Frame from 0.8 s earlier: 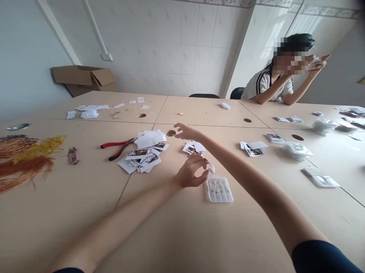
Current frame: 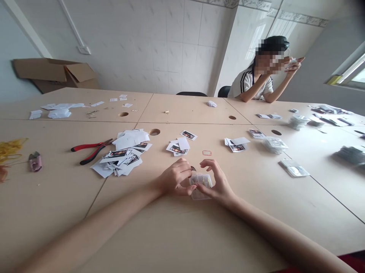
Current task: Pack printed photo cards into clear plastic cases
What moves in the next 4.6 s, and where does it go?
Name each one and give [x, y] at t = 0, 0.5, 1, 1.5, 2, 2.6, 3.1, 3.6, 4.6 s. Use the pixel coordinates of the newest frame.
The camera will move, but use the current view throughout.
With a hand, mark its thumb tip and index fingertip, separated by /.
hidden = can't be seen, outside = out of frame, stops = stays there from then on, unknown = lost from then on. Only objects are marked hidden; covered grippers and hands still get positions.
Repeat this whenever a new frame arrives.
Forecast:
clear plastic compartment case: [201, 187] [201, 187] [201, 187] [204, 182] [191, 158] [201, 173] [201, 173] [207, 177] [206, 178]
dark printed photo sticker: [193, 169] [201, 167] [212, 163] [218, 160] [220, 158] [220, 161] [210, 171] [212, 170] [212, 173]
left hand: [195, 185]/[191, 182] [195, 193]/[193, 189] [198, 184]/[194, 179] [209, 197]/[209, 171] [195, 165]/[188, 147] [201, 184]/[203, 154] [208, 186]/[206, 164] [207, 188]/[209, 167] [205, 171]/[211, 168]
right hand: [198, 184]/[201, 167] [209, 171]/[204, 167] [214, 163]/[213, 164] [219, 158]/[219, 160] [216, 159]/[219, 159] [215, 161]/[219, 161] [207, 171]/[211, 170] [209, 169]/[213, 169] [212, 172]/[213, 172]

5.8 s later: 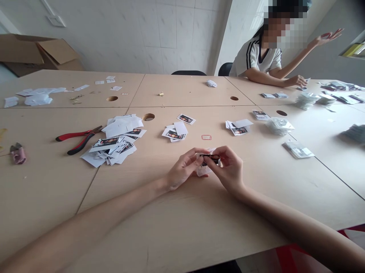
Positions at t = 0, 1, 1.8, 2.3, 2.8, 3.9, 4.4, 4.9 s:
left hand: [204, 159]/[211, 154] [199, 153]/[208, 153] [199, 154]/[207, 152] [197, 153]/[208, 153] [198, 153]/[207, 152] [202, 155]/[208, 152] [200, 155]/[208, 150] [198, 152]/[208, 153]

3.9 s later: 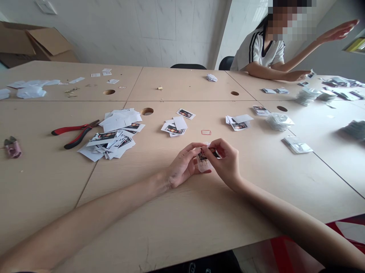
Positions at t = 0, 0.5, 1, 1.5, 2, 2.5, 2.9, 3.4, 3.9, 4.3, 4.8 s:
left hand: [201, 150]/[207, 147] [199, 149]/[207, 145] [197, 147]/[207, 147] [194, 145]/[207, 146] [195, 146]/[207, 147] [196, 146]/[207, 146] [200, 148]/[207, 147] [198, 148]/[205, 142] [196, 148]/[204, 144] stops
right hand: [207, 150]/[210, 153] [210, 150]/[210, 152] [209, 150]/[210, 153] [206, 151]/[210, 153] [204, 152]/[209, 152] [204, 151]/[209, 152] [205, 151]/[210, 152] [210, 150]/[209, 151] [210, 149]/[207, 150] [210, 149]/[206, 149] [211, 148]/[207, 141]

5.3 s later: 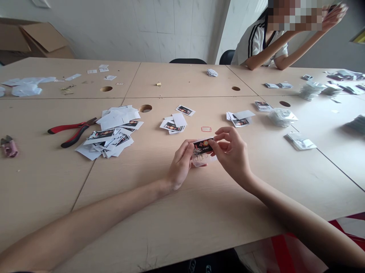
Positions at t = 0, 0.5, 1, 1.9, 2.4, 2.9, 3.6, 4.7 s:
right hand: [212, 143]/[216, 136] [214, 142]/[215, 137] [214, 141]/[217, 136] [214, 142]/[217, 139] [211, 149]/[215, 143] [211, 150]/[218, 145] [209, 149]/[219, 142] [208, 150]/[217, 143]

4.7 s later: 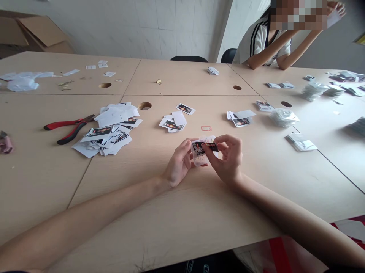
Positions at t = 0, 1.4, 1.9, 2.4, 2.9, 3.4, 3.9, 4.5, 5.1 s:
right hand: [207, 149]/[217, 142] [208, 149]/[217, 142] [208, 148]/[217, 141] [212, 144]/[220, 133] [211, 146]/[220, 136] [213, 143]/[221, 135] [213, 142]/[217, 133] stops

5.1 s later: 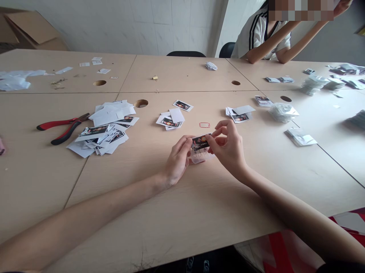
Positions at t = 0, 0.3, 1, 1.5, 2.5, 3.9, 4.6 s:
clear plastic compartment case: [201, 149] [201, 149] [201, 149] [201, 148] [203, 150] [208, 153] [206, 153]
left hand: [194, 139]/[202, 138] [194, 139]/[201, 139] [194, 139]/[201, 139] [193, 138]/[201, 138] [189, 135]/[201, 139] [205, 155]/[203, 148] [200, 144]/[197, 148]
right hand: [210, 139]/[215, 131] [210, 138]/[215, 131] [211, 138]/[216, 130] [209, 138]/[217, 132] [209, 136]/[216, 143] [210, 137]/[214, 142] [209, 136]/[211, 141]

